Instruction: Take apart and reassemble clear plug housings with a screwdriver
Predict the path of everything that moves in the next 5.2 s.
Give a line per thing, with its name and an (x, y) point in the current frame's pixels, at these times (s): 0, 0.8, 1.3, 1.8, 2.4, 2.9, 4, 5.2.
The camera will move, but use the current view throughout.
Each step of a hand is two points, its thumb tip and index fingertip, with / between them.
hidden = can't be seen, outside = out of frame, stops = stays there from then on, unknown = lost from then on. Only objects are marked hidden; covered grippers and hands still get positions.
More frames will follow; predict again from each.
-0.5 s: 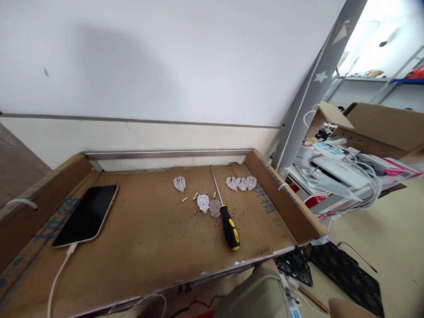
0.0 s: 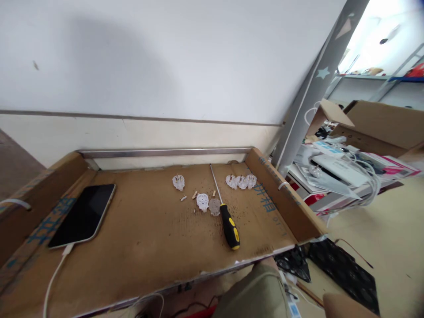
black and yellow screwdriver: (224, 210) (242, 208) (242, 205) stops

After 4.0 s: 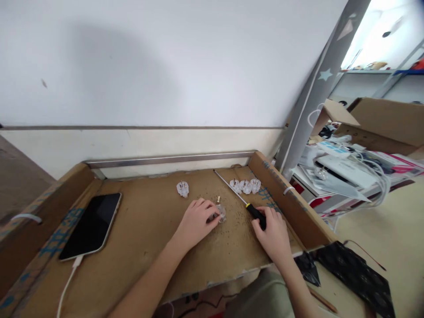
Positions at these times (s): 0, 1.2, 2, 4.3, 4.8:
black and yellow screwdriver: (249, 208) (248, 208) (246, 207) (237, 214) (237, 214)
left hand: (218, 216)/(218, 217) (198, 209)/(196, 198) (123, 197)/(96, 187) unknown

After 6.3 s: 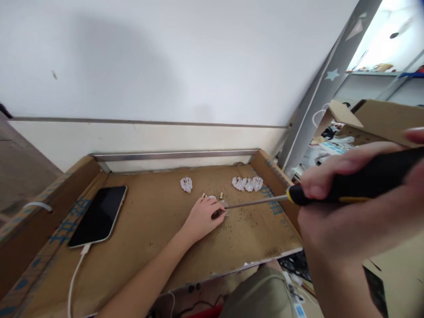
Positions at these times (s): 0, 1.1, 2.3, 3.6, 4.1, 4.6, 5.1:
black and yellow screwdriver: hidden (283, 186) hidden (259, 159) (251, 159) (254, 160) (258, 162)

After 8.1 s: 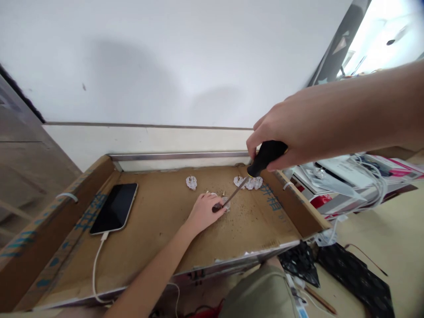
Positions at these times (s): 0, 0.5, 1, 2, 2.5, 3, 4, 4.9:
black and yellow screwdriver: (254, 169) (253, 171) (237, 164) (238, 155) (220, 167) (223, 167) (235, 158) (232, 158)
right hand: (273, 163)/(265, 161) (271, 167)/(263, 164) (243, 162)/(243, 152) (235, 140)/(232, 135) (205, 173)/(217, 143) (221, 163)/(208, 142) (233, 147)/(225, 125) (226, 145)/(231, 126)

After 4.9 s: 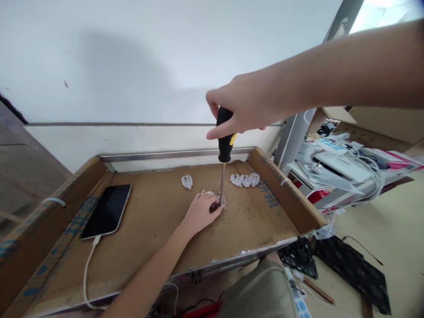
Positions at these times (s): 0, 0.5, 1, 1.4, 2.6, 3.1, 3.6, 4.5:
black and yellow screwdriver: (225, 156) (228, 160) (230, 157) (229, 165) (235, 160) (230, 159) (282, 152) (252, 199)
clear plug housing: (221, 203) (223, 203) (223, 202) (224, 202) (230, 205) (225, 203) (223, 204) (221, 201)
right hand: (217, 143)/(223, 123) (224, 149)/(219, 125) (230, 152)/(226, 126) (223, 159)/(233, 145) (242, 160)/(235, 138) (233, 78)/(238, 99) (310, 65)/(308, 104) (223, 197)/(221, 191)

